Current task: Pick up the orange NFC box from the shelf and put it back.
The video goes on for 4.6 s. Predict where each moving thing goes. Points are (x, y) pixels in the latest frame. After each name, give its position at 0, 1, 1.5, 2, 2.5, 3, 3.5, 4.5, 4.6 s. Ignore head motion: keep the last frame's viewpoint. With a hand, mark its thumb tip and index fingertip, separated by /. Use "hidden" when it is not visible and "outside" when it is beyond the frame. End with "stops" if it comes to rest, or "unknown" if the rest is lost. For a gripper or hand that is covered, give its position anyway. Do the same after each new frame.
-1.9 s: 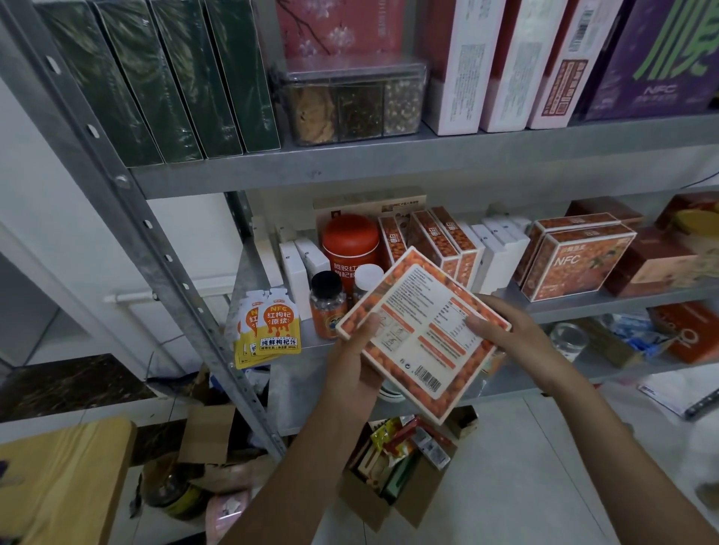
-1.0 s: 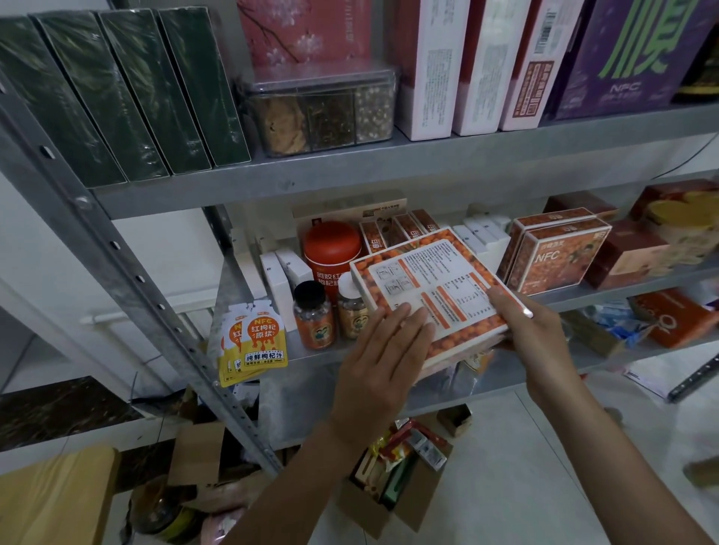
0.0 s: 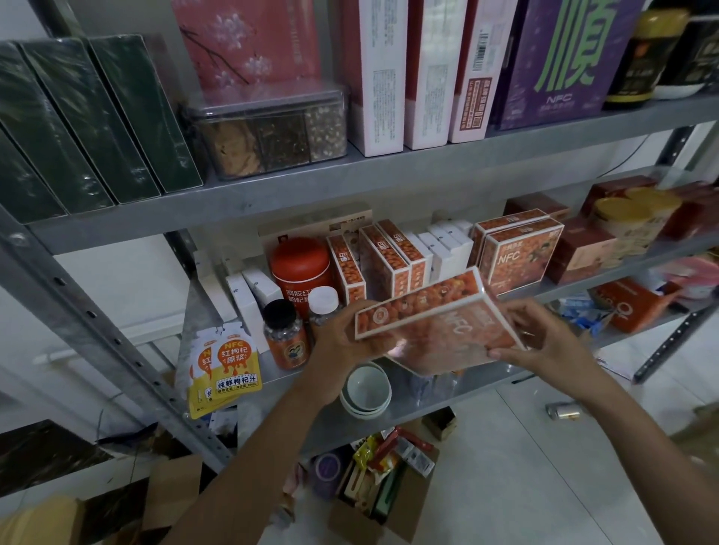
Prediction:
orange NFC box: (440, 328) (380, 322) (337, 308) (318, 286) (313, 264) (352, 264) stops
orange NFC box: (383, 264) (383, 264) (383, 264) (383, 264) (383, 264) (383, 264) (397, 273) (465, 320) (463, 323)
left hand: (400, 344)/(389, 311) (360, 320)/(352, 273) (359, 326)/(354, 276) (355, 322)/(353, 273) (361, 325)/(355, 275) (361, 324)/(365, 273) (360, 325)/(364, 273) (393, 316)/(402, 319) (392, 330)/(399, 324)
right hand: (490, 358)/(492, 319) (432, 339)/(447, 314) (386, 323)/(410, 303) (385, 330)/(376, 277) (367, 304)/(369, 258) (388, 309)/(401, 266) (410, 305)/(419, 295) (539, 285)/(536, 281) (532, 283)/(528, 279)

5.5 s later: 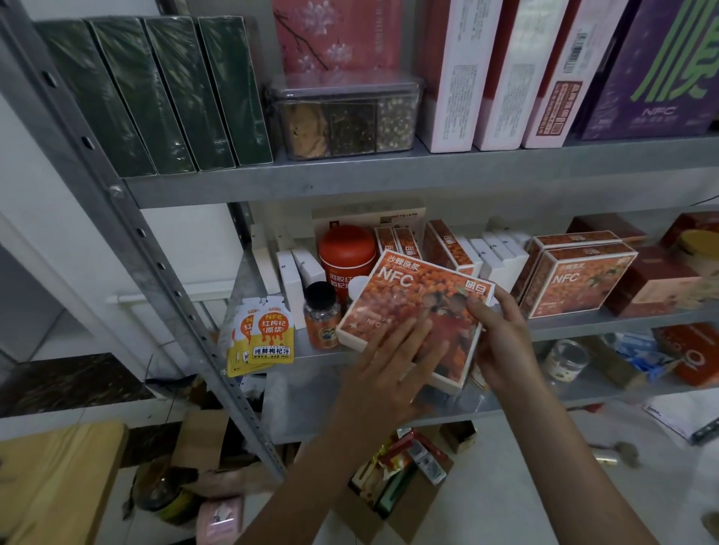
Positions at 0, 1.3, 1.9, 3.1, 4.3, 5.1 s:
orange NFC box: (416, 315) (418, 335) (408, 315) (410, 329) (412, 310) (446, 283)
left hand: (443, 397)/(438, 337) (390, 357)/(381, 330) (381, 329)/(374, 309) (376, 322)/(380, 311) (363, 260)/(383, 289) (410, 300)/(413, 259)
right hand: (464, 299)/(470, 281) (444, 308)/(438, 304) (442, 353)/(432, 332) (450, 351)/(453, 315) (411, 386)/(479, 278) (439, 356)/(475, 308)

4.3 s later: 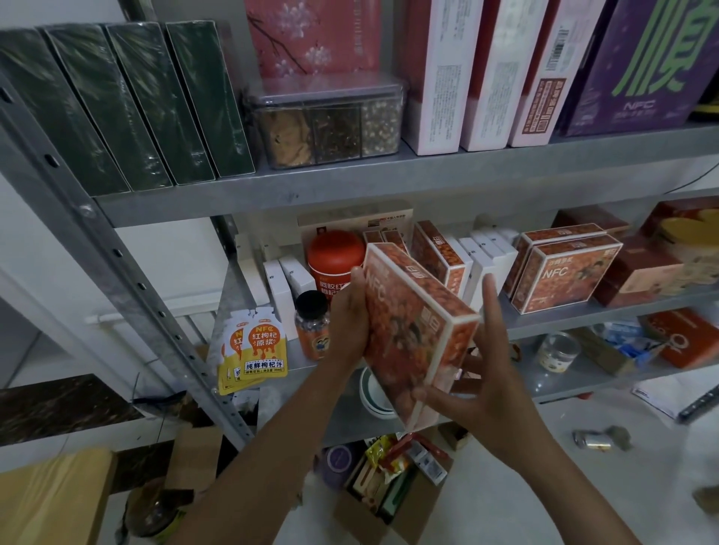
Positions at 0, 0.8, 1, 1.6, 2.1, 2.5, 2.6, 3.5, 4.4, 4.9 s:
orange NFC box: (416, 331) (444, 292) (435, 289) (427, 274) (446, 269) stops
orange NFC box: (439, 257) (439, 257) (439, 257) (439, 257) (468, 249) (499, 267) (520, 276) (672, 349) (668, 327) (643, 323)
left hand: (354, 268)/(376, 296) (403, 304)/(404, 263) (406, 312)/(406, 263) (411, 319)/(422, 269) (398, 311)/(421, 267) (403, 308)/(420, 266) (405, 308)/(420, 266) (469, 311)/(485, 317) (488, 335)/(443, 294) (464, 363)/(476, 314)
right hand: (412, 398)/(476, 282) (436, 360)/(469, 310) (422, 339)/(448, 293) (429, 326)/(439, 276) (439, 286)/(460, 281) (459, 299)/(470, 304) (471, 306)/(479, 309) (600, 301)/(600, 299) (550, 350)/(533, 329) (598, 321)/(543, 323)

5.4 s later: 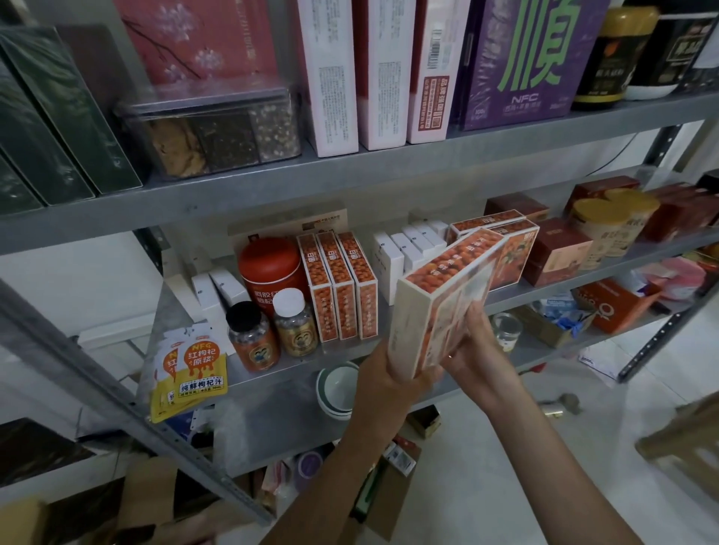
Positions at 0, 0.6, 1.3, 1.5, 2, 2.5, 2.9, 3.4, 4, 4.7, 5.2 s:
orange NFC box: (444, 303) (428, 331) (412, 321) (412, 315) (404, 292) (426, 329) (412, 346) (429, 308) (379, 287) (380, 271) (399, 267)
left hand: (445, 366)/(416, 336) (404, 331)/(397, 315) (363, 320)/(353, 299) (425, 331)/(406, 293) (419, 323)/(394, 274) (394, 307)/(391, 280) (358, 275)/(368, 298) (357, 304)/(353, 267) (350, 309)/(355, 267) (368, 315)/(370, 260) (363, 313)/(378, 257)
right hand: (466, 299)/(446, 290) (457, 316)/(468, 292) (432, 351)/(437, 318) (421, 336)/(438, 307) (463, 317)/(426, 313) (481, 333)/(508, 254) (471, 353)/(474, 287) (456, 343)/(481, 289) (391, 315)/(402, 269) (376, 288)/(380, 259) (391, 288)/(394, 244)

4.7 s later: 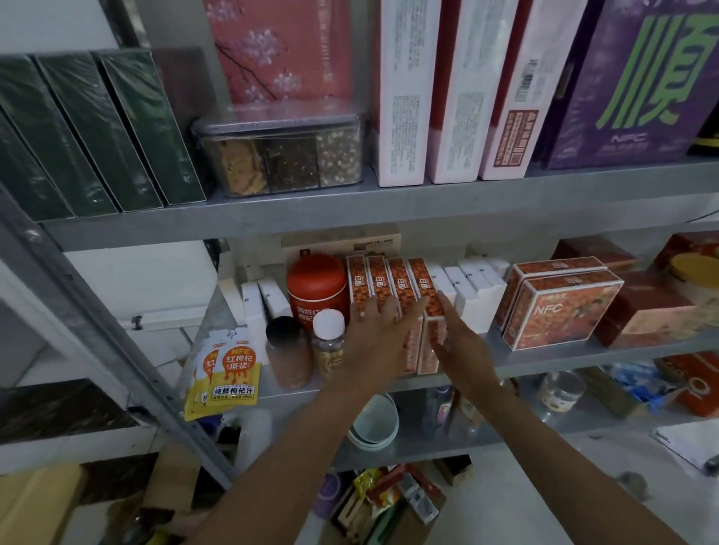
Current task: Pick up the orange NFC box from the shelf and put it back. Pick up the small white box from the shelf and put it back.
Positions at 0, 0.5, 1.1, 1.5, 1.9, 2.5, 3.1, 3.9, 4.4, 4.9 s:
orange NFC box: (427, 311) (442, 309) stops
small white box: (443, 284) (443, 284) (458, 297) (480, 332) (531, 348) (500, 361) (496, 358) (521, 375) (477, 368) (506, 371)
left hand: (407, 352)/(418, 293) (402, 348)/(426, 292) (407, 349)/(424, 292) (402, 350)/(426, 292) (418, 337)/(419, 300) (449, 391)/(441, 373) (484, 394)/(437, 367) (530, 424)/(457, 384) (456, 408)/(462, 401) (453, 398)/(460, 397)
right hand: (420, 326)/(429, 294) (437, 326)/(446, 278) (441, 317)/(451, 308) (461, 318)/(447, 308) (538, 325)/(562, 289) (515, 345)/(497, 334) (503, 363)/(482, 358) (541, 338)/(477, 323) (486, 334)/(467, 330) (515, 341)/(509, 333)

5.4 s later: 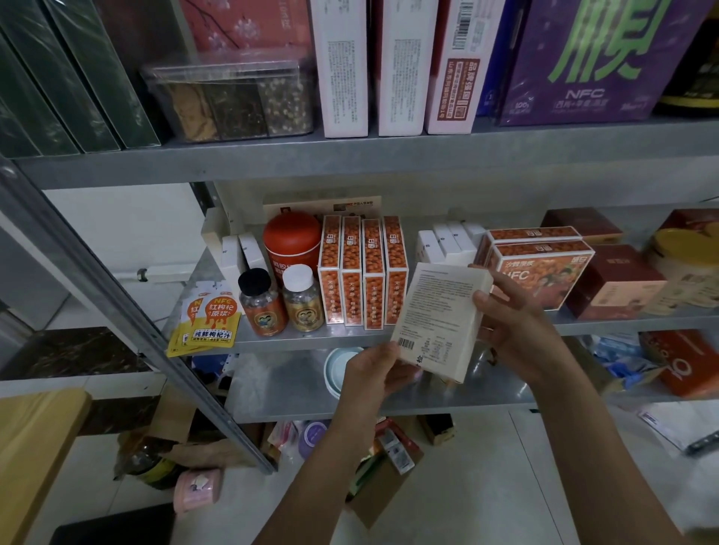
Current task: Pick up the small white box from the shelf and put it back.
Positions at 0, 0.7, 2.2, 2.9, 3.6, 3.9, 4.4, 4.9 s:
small white box: (442, 320) (455, 316) (410, 272) stops
small white box: (429, 247) (429, 247) (429, 247) (432, 268) (483, 317) (471, 330) (458, 335) (444, 324)
left hand: (398, 343)/(406, 339) (422, 336)/(418, 316) (386, 304)/(392, 254) (390, 308)/(392, 255) (419, 317)/(415, 298) (428, 351)/(428, 340) (421, 358)/(423, 352) (470, 376)/(396, 320)
right hand: (474, 296)/(465, 273) (489, 310)/(481, 277) (414, 280)/(422, 254) (434, 274)/(446, 270) (525, 301)/(530, 295) (513, 303)/(509, 300) (494, 300)/(496, 305) (483, 297)/(482, 302)

